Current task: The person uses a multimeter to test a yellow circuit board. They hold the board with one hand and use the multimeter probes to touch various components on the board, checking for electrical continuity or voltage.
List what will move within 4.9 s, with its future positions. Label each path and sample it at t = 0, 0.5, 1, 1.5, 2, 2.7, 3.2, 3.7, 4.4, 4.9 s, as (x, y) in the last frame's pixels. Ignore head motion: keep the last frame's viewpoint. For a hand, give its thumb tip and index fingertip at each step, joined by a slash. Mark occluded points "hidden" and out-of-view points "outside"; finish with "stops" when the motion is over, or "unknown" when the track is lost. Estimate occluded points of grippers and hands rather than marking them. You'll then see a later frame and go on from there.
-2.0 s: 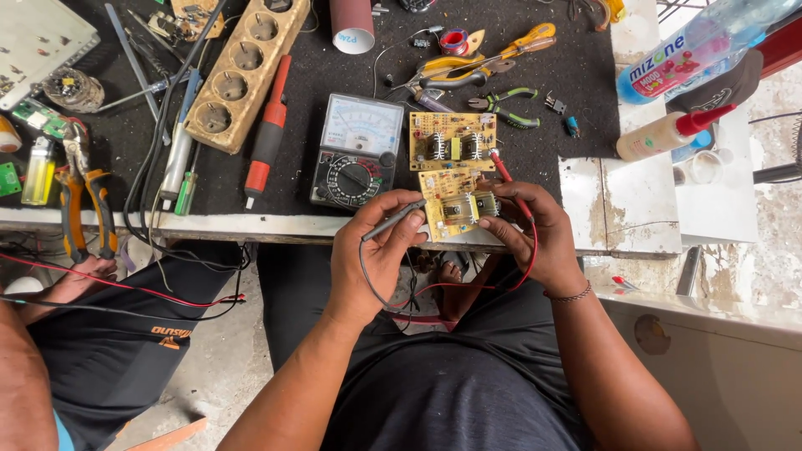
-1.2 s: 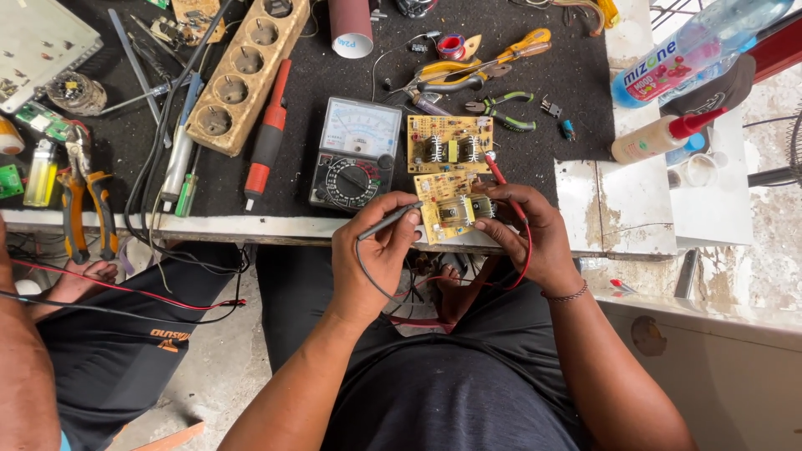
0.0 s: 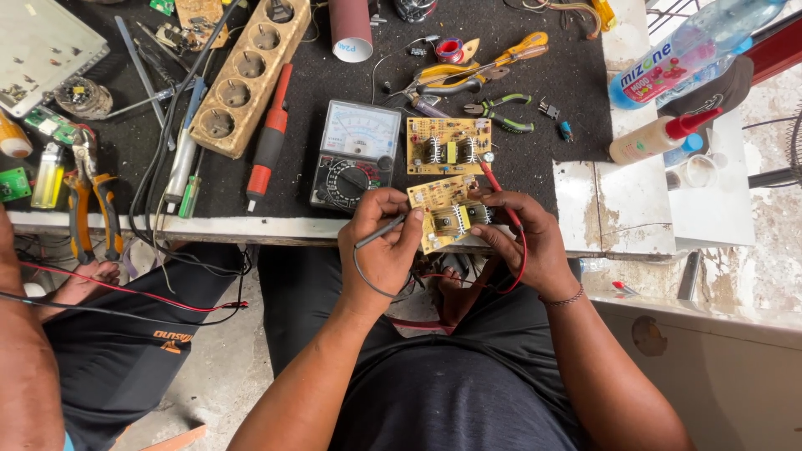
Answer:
yellow circuit board: (446, 213) (453, 211) (457, 201) (452, 188) stops
black multimeter probe: (382, 231) (386, 225) (406, 194) (400, 153) (431, 126) stops
red multimeter probe: (496, 188) (505, 190) (507, 182) (504, 183) (498, 192) (484, 182) (490, 185) (508, 185) (517, 183) (515, 179)
left hand: (416, 213)/(403, 203) (419, 209)/(421, 216) (426, 207)/(420, 183) (381, 174)/(337, 142) (428, 208)/(421, 181) (436, 197)/(434, 161) (436, 225)/(443, 199) (449, 236)/(465, 204) (445, 233)/(459, 194) (449, 233)/(460, 190)
right hand: (471, 229)/(482, 200) (475, 230)/(490, 201) (471, 226)/(494, 197) (460, 224)/(487, 196) (450, 230)/(478, 210) (437, 219)/(460, 203) (451, 227)/(468, 200) (472, 221)/(490, 197) (533, 198)/(522, 176) (521, 195)/(521, 173)

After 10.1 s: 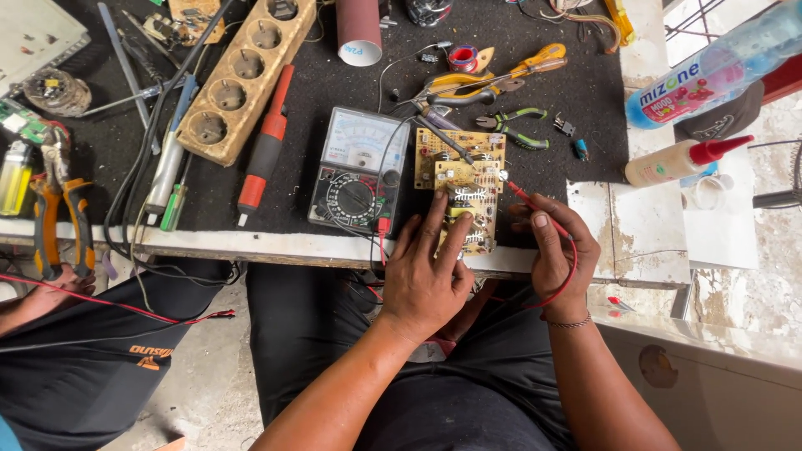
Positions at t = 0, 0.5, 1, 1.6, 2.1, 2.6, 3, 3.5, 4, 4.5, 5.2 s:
red multimeter probe: (526, 199) (523, 201) (518, 201) (519, 200) (518, 199) (519, 199) (519, 200) (522, 209) (547, 195) (531, 207) (528, 209)
right hand: (538, 215)/(535, 197) (527, 216)/(526, 198) (522, 217)/(521, 197) (523, 216)/(520, 197) (523, 215)/(519, 197) (524, 215)/(520, 197) (523, 215)/(519, 197) (527, 221)/(522, 205) (547, 216)/(538, 195) (523, 216)/(513, 205) (518, 220)/(506, 209)

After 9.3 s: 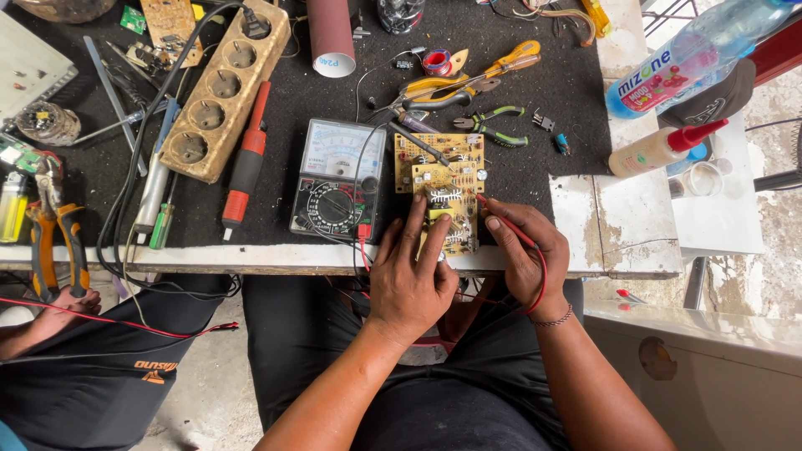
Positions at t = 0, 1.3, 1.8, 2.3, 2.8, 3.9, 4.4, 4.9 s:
red multimeter probe: (501, 217) (511, 187) (503, 186) (501, 184) (510, 218) (480, 232) (479, 230) (517, 215)
right hand: (492, 219)/(489, 203) (478, 201)/(492, 190) (465, 194)/(484, 186) (464, 193)/(483, 186) (507, 217)/(494, 189) (468, 233)/(470, 218) (468, 232)/(470, 219) (508, 234)/(499, 209)

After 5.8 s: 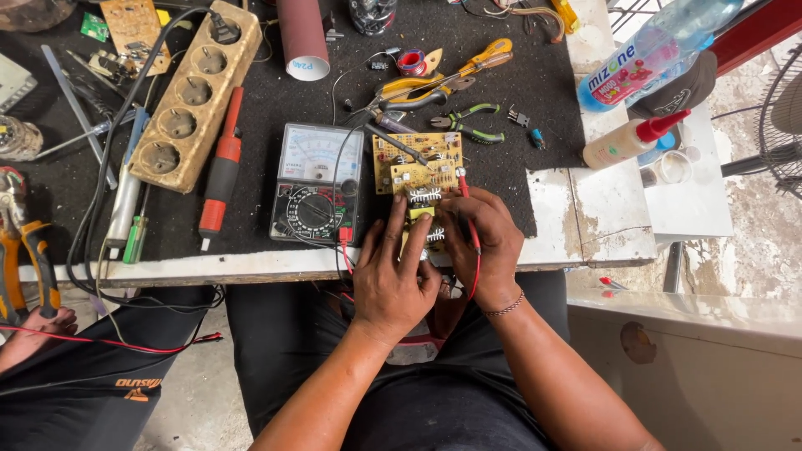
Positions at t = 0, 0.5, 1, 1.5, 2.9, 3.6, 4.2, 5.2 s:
red multimeter probe: (467, 200) (497, 210) (493, 211) (490, 214) (499, 227) (503, 204) (491, 199) (486, 195)
right hand: (442, 212)/(443, 204) (477, 218)/(470, 205) (461, 222)/(467, 212) (456, 220)/(464, 211) (499, 229)/(485, 211) (488, 204)/(479, 198) (472, 199)/(464, 199) (472, 195)/(465, 199)

